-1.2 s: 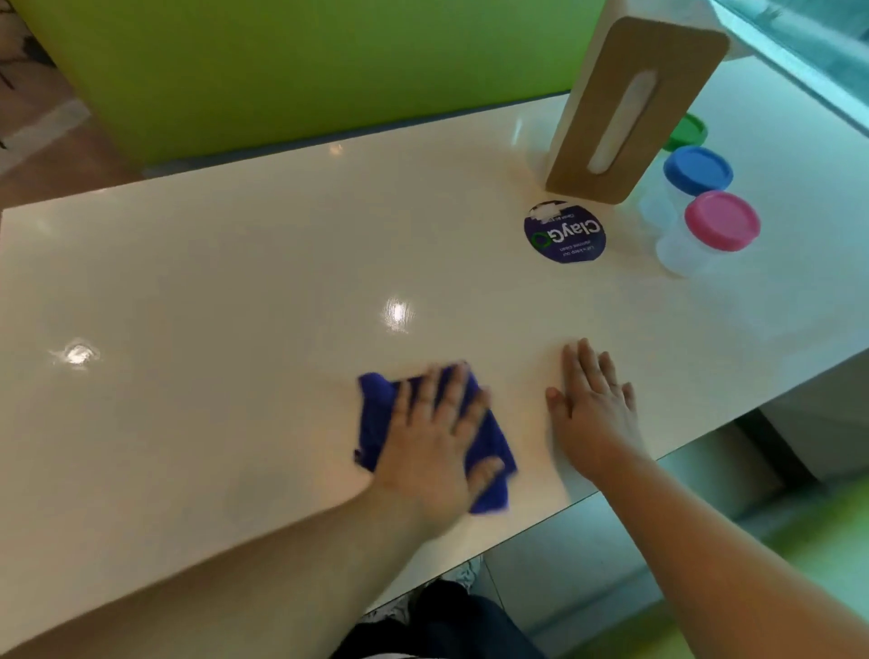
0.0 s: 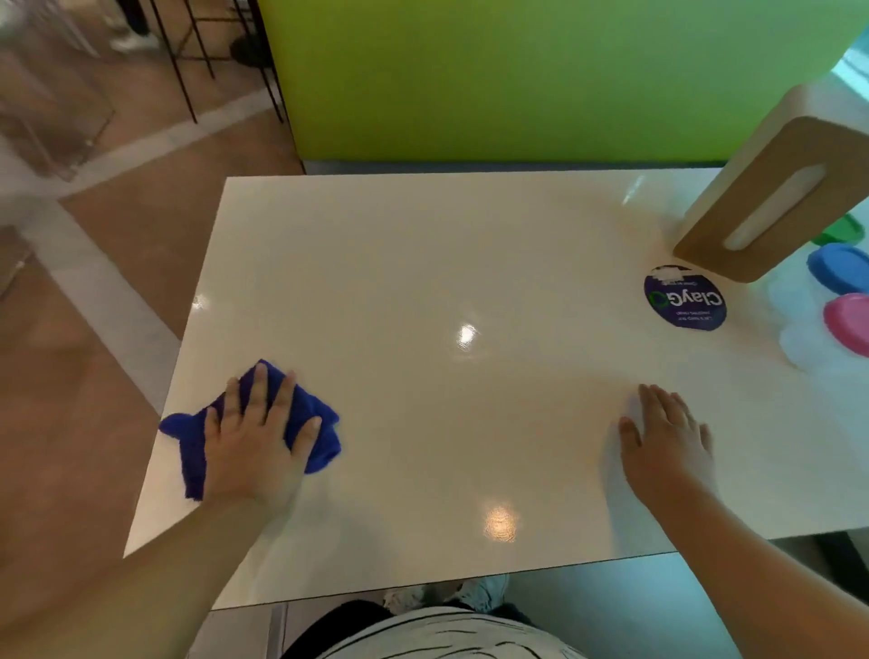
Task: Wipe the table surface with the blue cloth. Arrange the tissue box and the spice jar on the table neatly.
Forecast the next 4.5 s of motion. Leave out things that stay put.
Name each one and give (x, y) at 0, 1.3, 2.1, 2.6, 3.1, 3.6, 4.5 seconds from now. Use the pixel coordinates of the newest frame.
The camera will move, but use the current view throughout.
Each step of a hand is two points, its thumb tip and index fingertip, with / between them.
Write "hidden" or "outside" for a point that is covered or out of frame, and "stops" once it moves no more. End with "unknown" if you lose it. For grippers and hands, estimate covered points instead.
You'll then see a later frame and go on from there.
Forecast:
blue cloth: (253, 429) (270, 239) (256, 192) (404, 223) (409, 186) (285, 194) (271, 199)
left hand: (311, 417)/(289, 371) (321, 267)/(328, 232) (316, 212)/(295, 176) (469, 265)/(463, 225) (461, 213)/(461, 188) (335, 216)/(325, 183) (407, 255)/(414, 218)
right hand: (630, 416)/(648, 384) (420, 296)/(445, 261) (417, 290)/(441, 260) (478, 290)/(495, 268) (514, 308)/(540, 279) (513, 312)/(538, 285) (631, 366)/(625, 381)

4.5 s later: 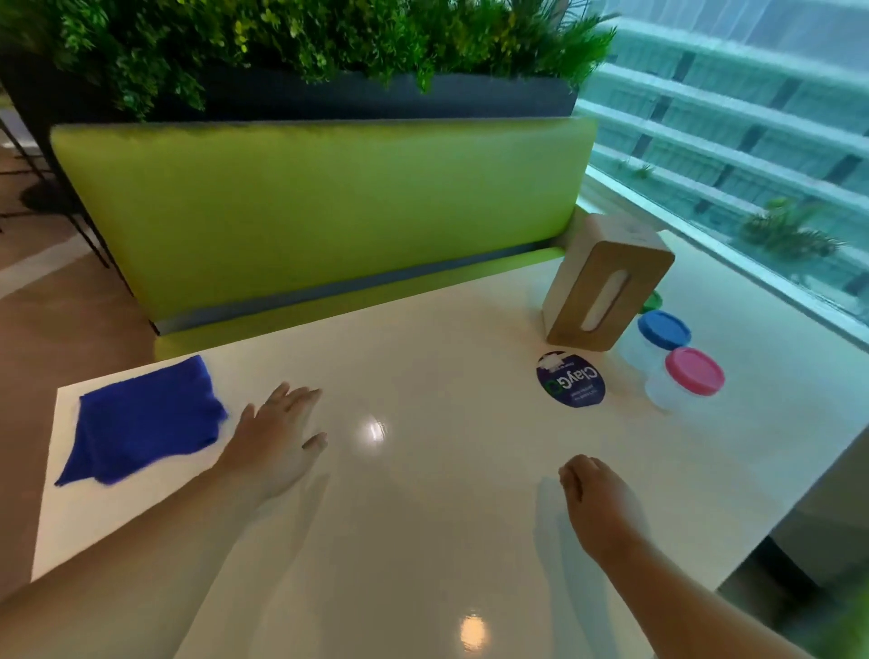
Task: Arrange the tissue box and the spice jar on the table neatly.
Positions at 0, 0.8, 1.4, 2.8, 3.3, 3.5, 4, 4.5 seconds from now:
white tissue box with wooden lid: (604, 283) (604, 283) (604, 283) (610, 286) (617, 295) (626, 303) (649, 325) (635, 330)
clear jar with pink lid: (684, 380) (693, 377) (711, 368) (766, 344) stops
left hand: (324, 427)/(320, 384) (590, 369)/(587, 350) (616, 363)/(612, 343) (623, 270)/(617, 242) (633, 284)/(648, 252) (651, 278)/(654, 251) (677, 262)/(660, 252) (661, 272)/(652, 250)
right hand: (567, 471)/(568, 488) (683, 385)/(723, 352) (708, 378)/(715, 346) (667, 336)/(661, 321) (667, 323)/(663, 305) (678, 319)/(669, 305) (708, 303)/(706, 287) (678, 374)/(668, 375)

